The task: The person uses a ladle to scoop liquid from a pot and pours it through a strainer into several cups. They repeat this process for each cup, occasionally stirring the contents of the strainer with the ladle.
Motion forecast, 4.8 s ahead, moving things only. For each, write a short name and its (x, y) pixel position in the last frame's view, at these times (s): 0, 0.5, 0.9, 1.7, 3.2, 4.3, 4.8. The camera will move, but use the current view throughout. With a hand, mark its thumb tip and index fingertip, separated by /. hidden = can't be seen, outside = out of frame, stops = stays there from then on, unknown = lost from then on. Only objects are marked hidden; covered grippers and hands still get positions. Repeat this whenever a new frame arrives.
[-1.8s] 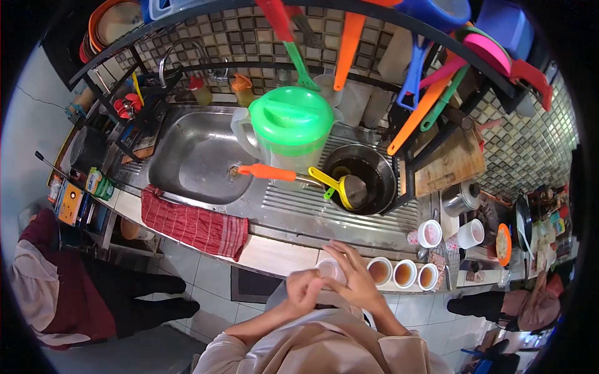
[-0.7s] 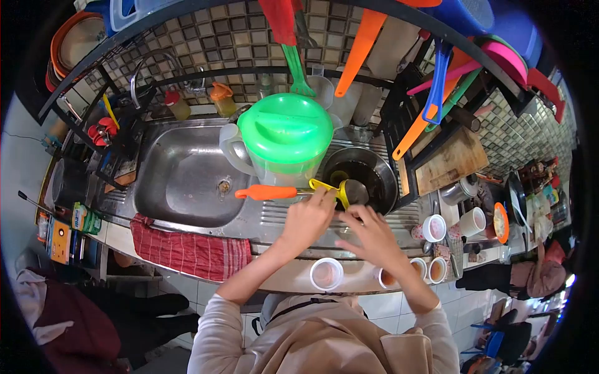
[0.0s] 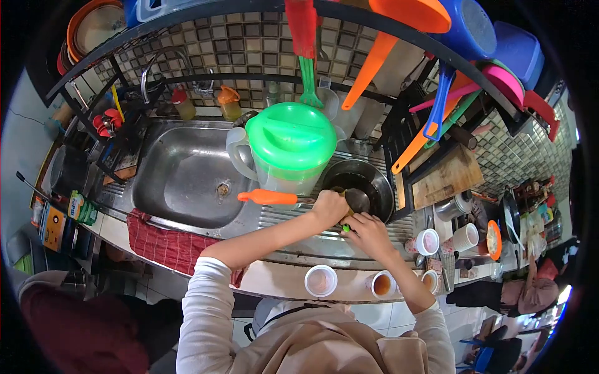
yellow mesh strainer: (355, 200) (354, 201) (351, 188) (339, 193) (350, 206) (350, 207) (346, 188)
green plastic ladle: (346, 227) (362, 223) (379, 219) (378, 209) (385, 192) (378, 200) (384, 211)
left hand: (335, 213)/(332, 210) (335, 214)/(328, 207) (332, 216)/(328, 213) (323, 223)/(327, 223) (326, 230)/(324, 215) (327, 231)/(323, 215) (323, 216)/(330, 220)
right hand: (345, 234)/(348, 224) (366, 229)/(369, 225) (387, 227)/(390, 225) (393, 225)/(392, 218) (408, 210)/(406, 203) (395, 221)/(393, 215) (397, 219)/(398, 213)

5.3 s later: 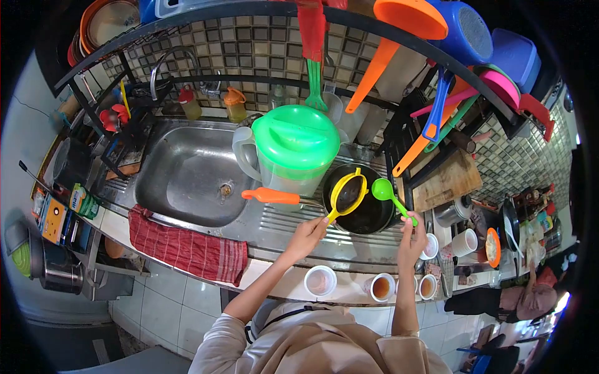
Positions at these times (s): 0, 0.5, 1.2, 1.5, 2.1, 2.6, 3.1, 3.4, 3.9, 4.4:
yellow mesh strainer: (348, 194) (351, 195) (353, 196) (355, 196) (357, 199) (358, 199) (359, 199) (358, 199) (358, 197) (360, 202)
green plastic ladle: (395, 201) (379, 206) (371, 213) (374, 211) (382, 210) (386, 211) (379, 216) (380, 217) (382, 216) (384, 212)
right hand: (410, 220)/(407, 214) (399, 234)/(396, 229) (388, 234)/(386, 230) (394, 232)/(391, 227) (404, 230)/(400, 223) (409, 231)/(404, 225) (402, 232)/(396, 227) (402, 232)/(398, 226) stops

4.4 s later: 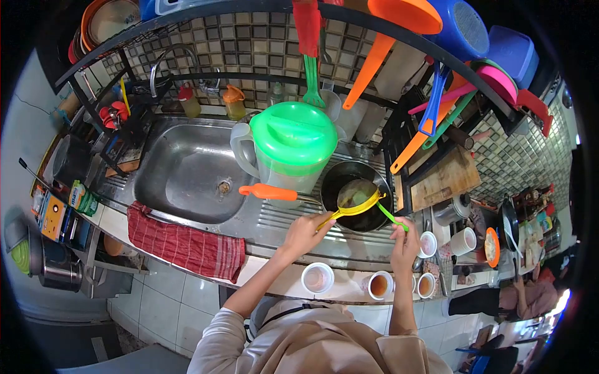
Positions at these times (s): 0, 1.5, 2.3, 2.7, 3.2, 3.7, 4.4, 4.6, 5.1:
yellow mesh strainer: (358, 199) (321, 278) (311, 266) (273, 247) (263, 239) (286, 238) (302, 232) stops
green plastic ladle: (382, 209) (372, 218) (366, 212) (366, 212) (366, 212) (366, 212) (366, 212) (366, 212) (358, 200)
white plastic cup: (317, 279) (317, 279) (317, 279) (312, 262) (300, 237) (297, 237) (301, 234) stops
left hand: (332, 222)/(330, 214) (293, 300)/(292, 309) (283, 291)/(284, 297) (252, 278)/(255, 283) (246, 270)/(251, 277) (270, 268)/(273, 273) (289, 260)/(290, 265) (290, 259)/(290, 265) (291, 260)/(301, 265)
right hand: (400, 226)/(398, 220) (390, 223)/(391, 216) (347, 263)/(346, 248) (322, 258)/(318, 248) (311, 235)/(309, 225) (321, 236)/(320, 222) (380, 230)/(390, 209) (377, 225)/(386, 209) (368, 202)/(370, 197)

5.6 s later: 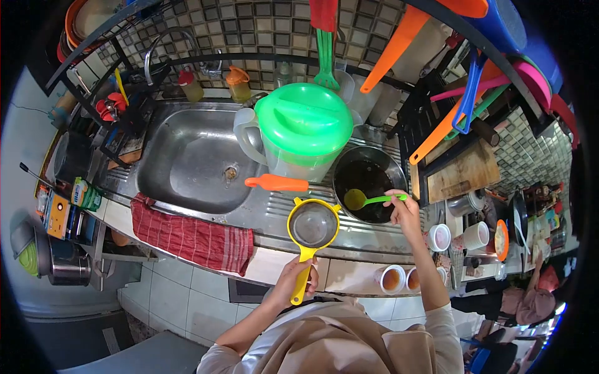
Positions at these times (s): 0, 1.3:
green plastic ladle: (374, 200) (390, 195)
right hand: (394, 198)/(388, 194) (419, 193)/(410, 190)

